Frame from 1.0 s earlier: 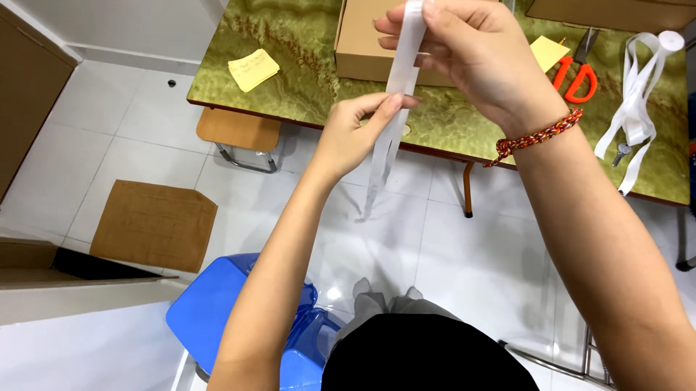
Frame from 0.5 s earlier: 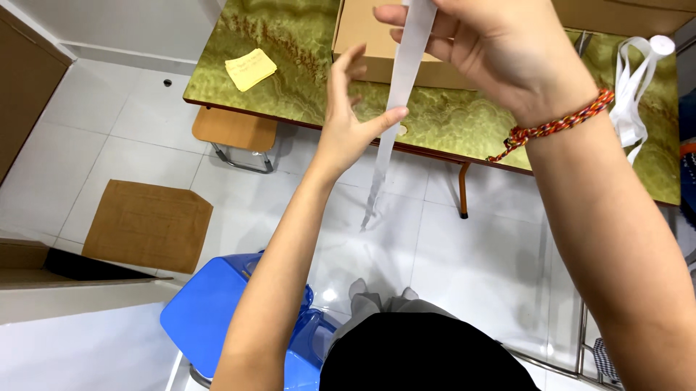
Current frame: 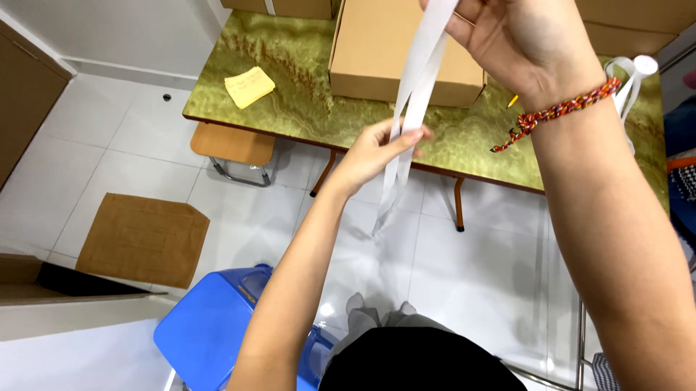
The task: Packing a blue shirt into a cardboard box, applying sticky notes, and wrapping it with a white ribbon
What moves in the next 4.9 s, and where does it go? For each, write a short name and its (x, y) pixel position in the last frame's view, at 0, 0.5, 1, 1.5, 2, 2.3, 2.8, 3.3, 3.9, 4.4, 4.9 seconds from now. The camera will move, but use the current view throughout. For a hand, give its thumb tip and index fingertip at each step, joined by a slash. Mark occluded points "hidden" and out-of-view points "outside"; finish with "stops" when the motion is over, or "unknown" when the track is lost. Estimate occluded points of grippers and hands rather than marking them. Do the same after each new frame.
long white ribbon: (413, 106) (396, 123) (382, 115) (369, 167) (425, 141) (440, 118) (458, 95) (459, 109) (453, 115) (457, 115) (494, 125)
left hand: (419, 135)/(424, 129) (403, 120)/(411, 133) (410, 17)/(421, 15) (259, 133)/(268, 136) (372, 188)/(385, 187) (391, 191)/(405, 196) (433, 119)/(439, 103) (471, 146)/(476, 150) (473, 169)/(489, 190) (438, 235)/(444, 243) (484, 111)/(487, 107)

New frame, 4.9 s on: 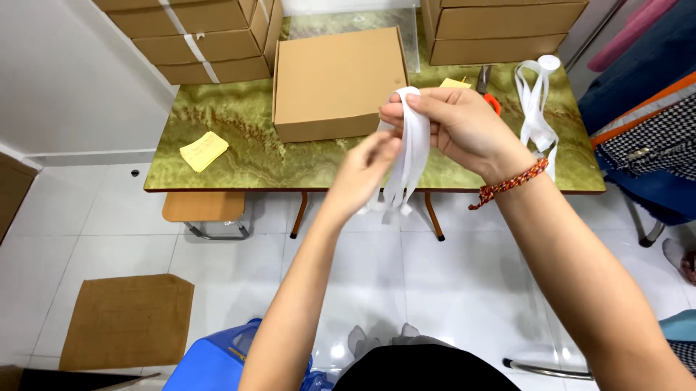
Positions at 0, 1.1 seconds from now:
long white ribbon: (407, 150) (563, 115)
left hand: (395, 140)/(402, 135) (577, 29)/(578, 42)
right hand: (409, 98)/(394, 99) (552, 132)/(541, 142)

